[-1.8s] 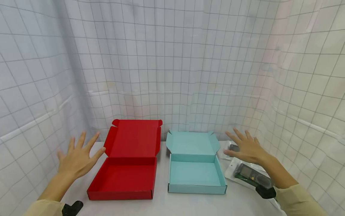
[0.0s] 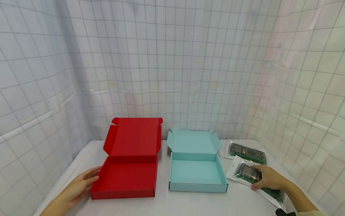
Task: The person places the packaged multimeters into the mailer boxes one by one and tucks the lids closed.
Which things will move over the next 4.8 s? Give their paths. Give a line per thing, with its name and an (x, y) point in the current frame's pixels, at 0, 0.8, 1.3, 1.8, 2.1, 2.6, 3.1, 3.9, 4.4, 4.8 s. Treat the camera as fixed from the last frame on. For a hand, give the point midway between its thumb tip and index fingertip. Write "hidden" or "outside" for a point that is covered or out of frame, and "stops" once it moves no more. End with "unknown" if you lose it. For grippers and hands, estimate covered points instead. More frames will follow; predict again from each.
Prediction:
bagged green multimeter: (258, 179) (258, 170) (248, 159) (241, 156) (238, 155) (232, 155) (226, 153) (214, 152) (206, 151) (198, 152)
right hand: (246, 175) (245, 167) (236, 156) (228, 153) (225, 153) (219, 153) (213, 151) (201, 150) (193, 149) (185, 150)

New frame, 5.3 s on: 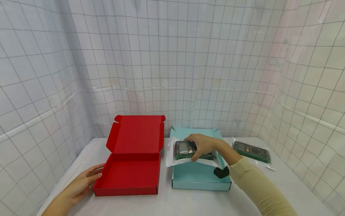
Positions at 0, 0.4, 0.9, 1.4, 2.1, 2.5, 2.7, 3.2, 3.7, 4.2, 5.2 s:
bagged green multimeter: (194, 151) (189, 151) (179, 152) (165, 156) (149, 161) (142, 164) (138, 165) (134, 168) (131, 170) (131, 172) (133, 174)
right hand: (181, 150) (177, 150) (166, 151) (152, 157) (139, 162) (132, 165) (128, 167) (123, 168) (119, 171) (120, 173) (125, 169)

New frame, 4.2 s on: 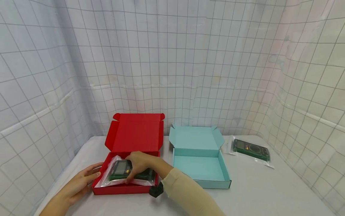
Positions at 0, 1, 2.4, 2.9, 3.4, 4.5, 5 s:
left hand: (97, 167) (98, 167) (99, 131) (103, 130) (109, 132) stops
right hand: (119, 171) (124, 168) (149, 131) (153, 127) (156, 127) (151, 129) (150, 131)

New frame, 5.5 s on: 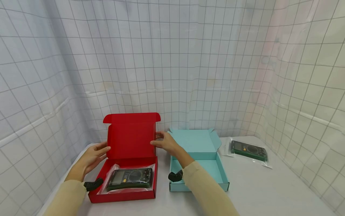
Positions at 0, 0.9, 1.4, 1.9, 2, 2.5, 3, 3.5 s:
red mailer box: (128, 162) (127, 162) (126, 165) (125, 167) (125, 168) (124, 171) (124, 176) (124, 178)
left hand: (104, 143) (100, 148) (100, 153) (100, 157) (100, 158) (100, 161) (95, 164) (94, 166)
right hand: (148, 137) (144, 144) (144, 149) (142, 152) (142, 153) (142, 158) (144, 162) (145, 164)

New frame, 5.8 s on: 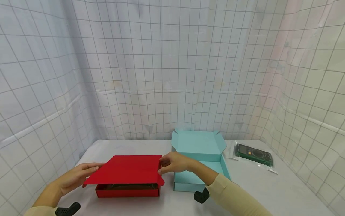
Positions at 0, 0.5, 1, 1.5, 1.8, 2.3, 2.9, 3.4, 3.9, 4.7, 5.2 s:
left hand: (96, 167) (97, 168) (98, 170) (98, 171) (98, 172) (99, 171) (99, 171) (95, 179) (91, 192) stops
right hand: (152, 169) (152, 169) (152, 169) (152, 170) (152, 171) (152, 173) (152, 174) (145, 173) (143, 178) stops

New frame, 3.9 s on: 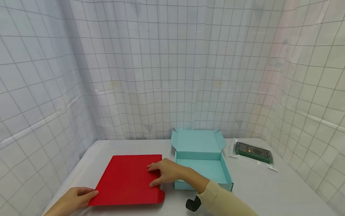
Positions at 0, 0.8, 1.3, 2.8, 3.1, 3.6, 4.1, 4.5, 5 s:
left hand: (91, 192) (91, 194) (92, 194) (112, 180) (113, 184) (113, 186) stops
right hand: (143, 178) (142, 180) (142, 180) (156, 182) (158, 189) (159, 196) (156, 197) (155, 194) (154, 192)

